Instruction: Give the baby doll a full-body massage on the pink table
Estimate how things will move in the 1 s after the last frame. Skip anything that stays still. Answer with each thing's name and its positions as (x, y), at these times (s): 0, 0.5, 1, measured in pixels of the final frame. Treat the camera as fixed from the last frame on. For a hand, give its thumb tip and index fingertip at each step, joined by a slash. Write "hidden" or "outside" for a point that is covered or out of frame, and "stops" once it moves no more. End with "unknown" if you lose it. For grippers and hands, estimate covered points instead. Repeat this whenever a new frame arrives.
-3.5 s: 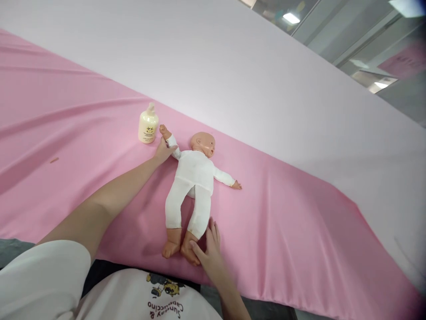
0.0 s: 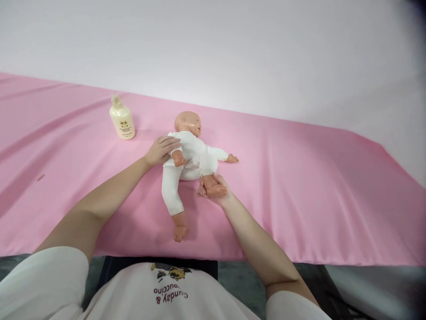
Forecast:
left hand: (173, 151)/(180, 145) (159, 134)/(160, 129) (172, 146)/(174, 136)
right hand: (213, 172)/(204, 186) (214, 222)/(203, 220) unknown

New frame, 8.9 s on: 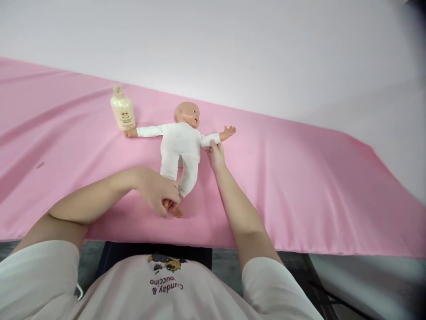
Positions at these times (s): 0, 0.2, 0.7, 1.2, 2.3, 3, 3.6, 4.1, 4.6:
right hand: (212, 139)/(214, 132) (228, 136)/(224, 133) (247, 138)/(233, 143) (239, 137)/(233, 141) (236, 137)/(232, 141) (244, 139)/(230, 143) (234, 144)/(245, 144) (233, 146)/(244, 141) (231, 144)/(235, 140)

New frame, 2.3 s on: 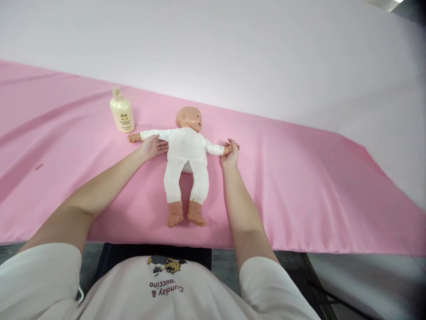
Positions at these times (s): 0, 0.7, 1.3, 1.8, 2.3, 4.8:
baby doll in white suit: (186, 151) (185, 151) (184, 151) (184, 151) (184, 151) (177, 153)
left hand: (160, 136)/(166, 138) (146, 125)/(152, 127) (153, 126)/(148, 125) (149, 120)/(151, 129) (141, 122)/(141, 123) (193, 198)/(203, 179)
right hand: (234, 138)/(230, 142) (241, 140)/(228, 145) (232, 145)/(243, 145) (231, 147)/(241, 142) (229, 145)/(233, 142) (172, 194)/(171, 173)

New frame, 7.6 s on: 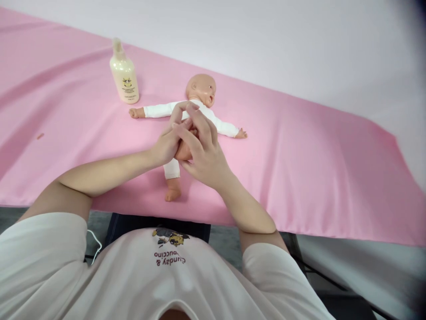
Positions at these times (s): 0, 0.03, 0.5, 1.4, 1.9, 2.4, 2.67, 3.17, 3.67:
left hand: (192, 120)/(208, 108) (193, 120)/(206, 108) (191, 168)/(210, 119) (197, 193)/(203, 192) (196, 203)/(205, 201) (141, 36)/(136, 25) (160, 71)/(146, 48) (214, 122)/(225, 103) (196, 111)/(184, 98)
right hand: (181, 148)/(171, 133) (182, 148)/(171, 132) (188, 146)/(202, 142) (198, 125)/(198, 137) (186, 138)/(182, 131) (194, 140)/(190, 145) (194, 138)/(191, 141) (215, 109)/(198, 96) (197, 120)/(199, 112)

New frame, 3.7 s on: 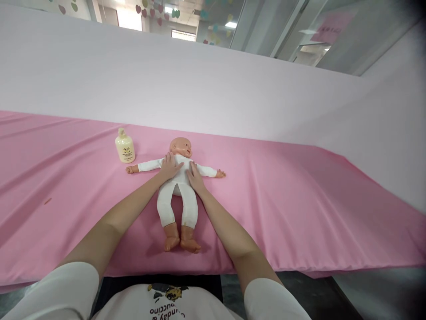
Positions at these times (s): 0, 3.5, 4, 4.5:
right hand: (184, 169)/(186, 162) (190, 172)/(187, 167) (187, 179)/(186, 174) (173, 183)/(176, 168)

